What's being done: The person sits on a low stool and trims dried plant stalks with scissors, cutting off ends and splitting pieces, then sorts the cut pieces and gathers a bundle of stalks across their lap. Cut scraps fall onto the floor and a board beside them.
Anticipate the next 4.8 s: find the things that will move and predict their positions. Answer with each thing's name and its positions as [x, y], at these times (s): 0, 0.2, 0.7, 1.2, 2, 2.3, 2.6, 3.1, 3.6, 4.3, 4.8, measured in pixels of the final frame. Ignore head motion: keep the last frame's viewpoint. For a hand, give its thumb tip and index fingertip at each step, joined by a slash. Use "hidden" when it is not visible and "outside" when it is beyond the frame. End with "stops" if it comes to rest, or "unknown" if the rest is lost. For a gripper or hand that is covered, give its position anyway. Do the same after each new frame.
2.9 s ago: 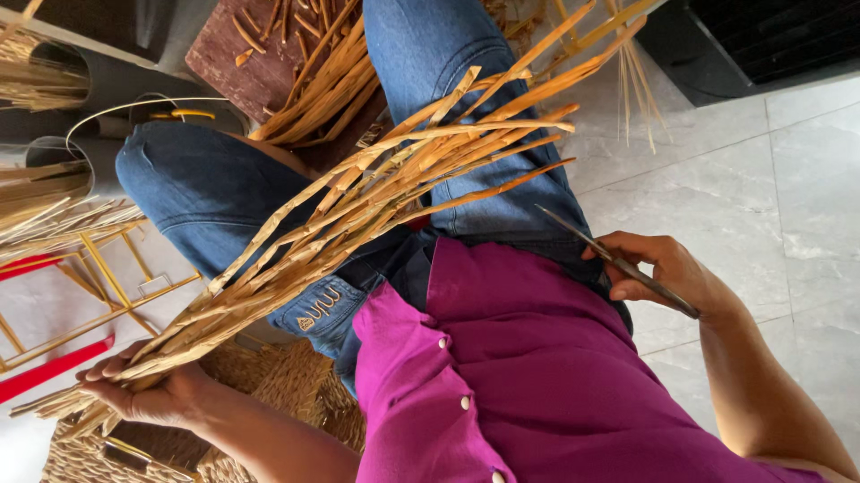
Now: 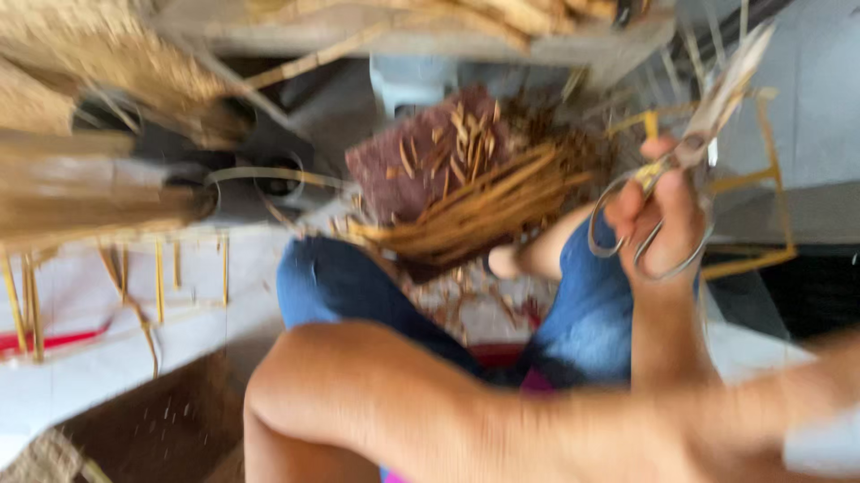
metal scissors: [688, 150] [711, 160] [639, 127] [642, 142] [588, 160] [598, 155] [644, 161] [655, 155] [582, 164] [571, 169] [645, 159]
dried stalk piece: hidden hidden hidden [531, 66] [572, 125] [578, 131] [515, 126] [511, 164] [481, 120] [527, 133] [504, 106]
dried stalk piece: hidden hidden hidden hidden hidden hidden hidden hidden [521, 94] [557, 124] [521, 104]
left hand: [802, 477]/outside [555, 136]/[584, 115] [496, 191]/[489, 179] [497, 115]/[511, 106] [552, 161]/[559, 164] [557, 165]/[563, 169] [521, 157]/[516, 149] [505, 191]/[492, 181] [498, 135]/[503, 132] [535, 167]/[531, 168] [510, 135]/[510, 144]
right hand: [678, 173]/[655, 154] [710, 179]/[684, 152] [642, 120]/[627, 105] [601, 179]/[614, 136] [555, 193]/[572, 149] [563, 183]/[569, 168] [630, 171]/[613, 157] [647, 167]/[623, 155] [542, 180]/[567, 141] [536, 182]/[559, 151] [616, 164]/[615, 151]

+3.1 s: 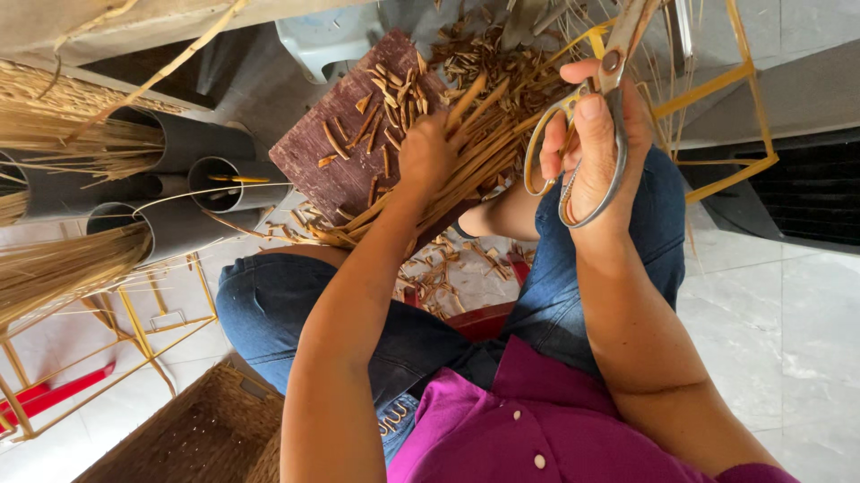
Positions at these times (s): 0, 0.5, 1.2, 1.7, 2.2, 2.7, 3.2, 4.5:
metal scissors: [605, 81] [525, 106] [515, 114] [594, 87] [629, 78] [557, 85] [517, 110] [607, 80]
dried stalk piece: [464, 105] [400, 76] [454, 82] [422, 52] [406, 50] [391, 47] [415, 86] [427, 74]
dried stalk piece: hidden [438, 32] [487, 62] [441, 45] [426, 43] [412, 41] [439, 66] [442, 65]
dried stalk piece: hidden hidden hidden hidden [456, 112] [455, 19] [478, 45] [456, 60]
left hand: [464, 137]/[447, 129] [423, 90]/[430, 83] [472, 122]/[469, 122] [437, 87]/[441, 95] [446, 147]/[433, 139] [432, 96]/[426, 81] [456, 112]/[437, 111] [438, 97]/[423, 92]
right hand: [596, 100]/[570, 85] [483, 135]/[504, 80] [478, 139]/[497, 94] [560, 101]/[558, 83] [615, 96]/[599, 78] [521, 119]/[533, 75] [474, 145]/[499, 80] [592, 101]/[572, 77]

